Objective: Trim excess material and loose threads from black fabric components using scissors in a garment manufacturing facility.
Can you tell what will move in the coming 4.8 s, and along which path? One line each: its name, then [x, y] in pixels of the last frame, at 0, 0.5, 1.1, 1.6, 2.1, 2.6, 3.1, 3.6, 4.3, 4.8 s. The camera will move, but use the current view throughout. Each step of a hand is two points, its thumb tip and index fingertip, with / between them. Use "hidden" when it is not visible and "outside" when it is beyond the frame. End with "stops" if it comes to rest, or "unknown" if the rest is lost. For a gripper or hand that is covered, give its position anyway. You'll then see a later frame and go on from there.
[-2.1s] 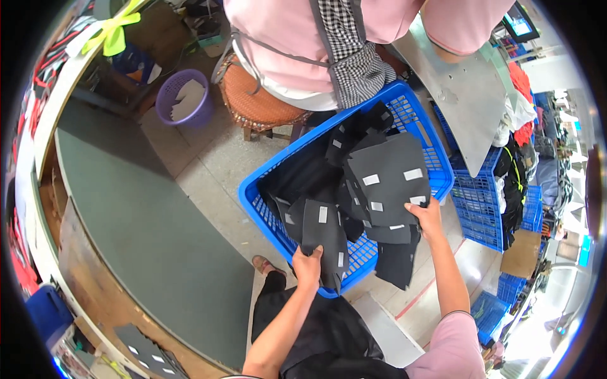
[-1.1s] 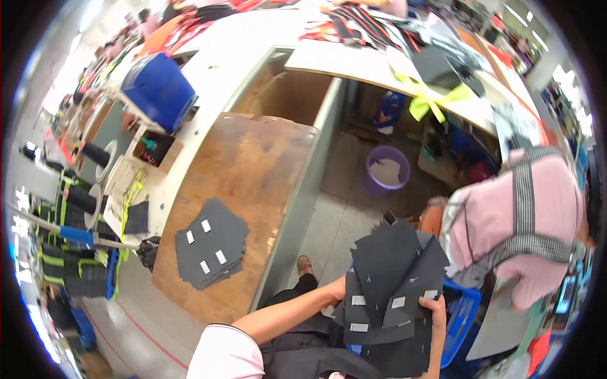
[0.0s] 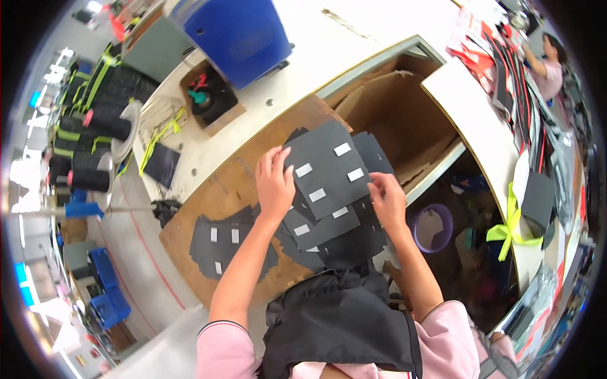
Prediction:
stack of black fabric pieces: [334, 208] [345, 188] stops
dark fabric panel with white tabs: [327, 169] [326, 175] [326, 186] [328, 232] [332, 253] [338, 261] [336, 244] [336, 258] [341, 262] [334, 225]
thread snips with orange handle: hidden hidden hidden [395, 217] [369, 240] [378, 242] [376, 226] [375, 225] [380, 236] [369, 243]
left hand: [292, 168]/[289, 150] [330, 153]/[324, 126] [311, 152]/[315, 141] [332, 202]/[330, 207] [343, 224]/[343, 231] [349, 231]/[347, 237] [326, 219]/[326, 214] [350, 227]/[350, 232] [352, 228]/[354, 237] [315, 196]/[323, 202]
right hand: [369, 184]/[373, 172] [348, 170]/[356, 161] [337, 167]/[343, 156] [349, 205]/[360, 179] [362, 249]/[367, 236] [365, 250]/[372, 239] [365, 236]/[367, 228] [367, 231]/[373, 220] [375, 243]/[378, 231] [361, 243]/[353, 241]

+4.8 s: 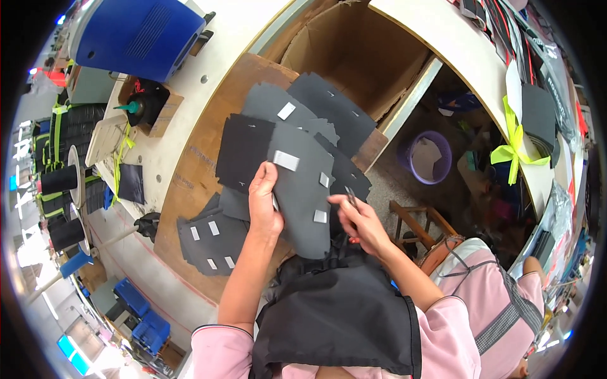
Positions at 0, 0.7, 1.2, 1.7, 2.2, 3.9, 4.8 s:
stack of black fabric pieces: [280, 137] [280, 137] [280, 137] [280, 137] [280, 137] [282, 159] [271, 142]
dark fabric panel with white tabs: [302, 189] [322, 199] [307, 213] [303, 219] [320, 225] hidden hidden
dark fabric panel with white tabs: hidden hidden hidden hidden hidden [324, 182] [338, 174]
thread snips with orange handle: [352, 199] [346, 179] [334, 197] [357, 188] [345, 183] [359, 200] [400, 149]
left hand: [270, 163]/[282, 166] [301, 180]/[286, 158] [307, 186]/[313, 190] [298, 191]/[306, 192] [320, 199]/[320, 187] [285, 166]/[280, 133] [296, 159]/[292, 165]
right hand: [342, 200]/[334, 199] [333, 182]/[330, 178] [337, 206]/[337, 191] [346, 186]/[346, 170] [329, 193]/[332, 194] [349, 216]/[365, 209] [386, 160]/[393, 159]

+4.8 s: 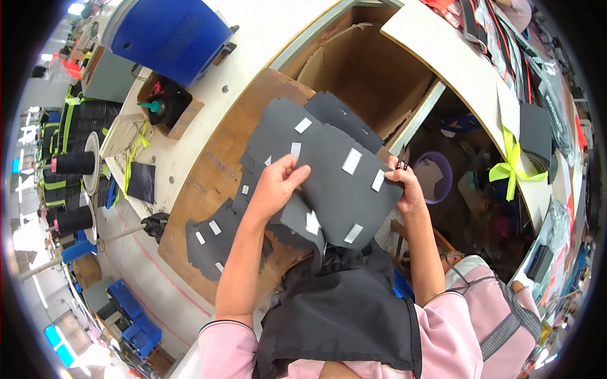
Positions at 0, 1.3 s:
dark fabric panel with white tabs: [346, 185] [318, 207]
thread snips with orange handle: [402, 163] [384, 178]
left hand: [309, 169]/[304, 175] [306, 184]/[305, 186]
right hand: [390, 173]/[397, 172] [361, 179]/[374, 160]

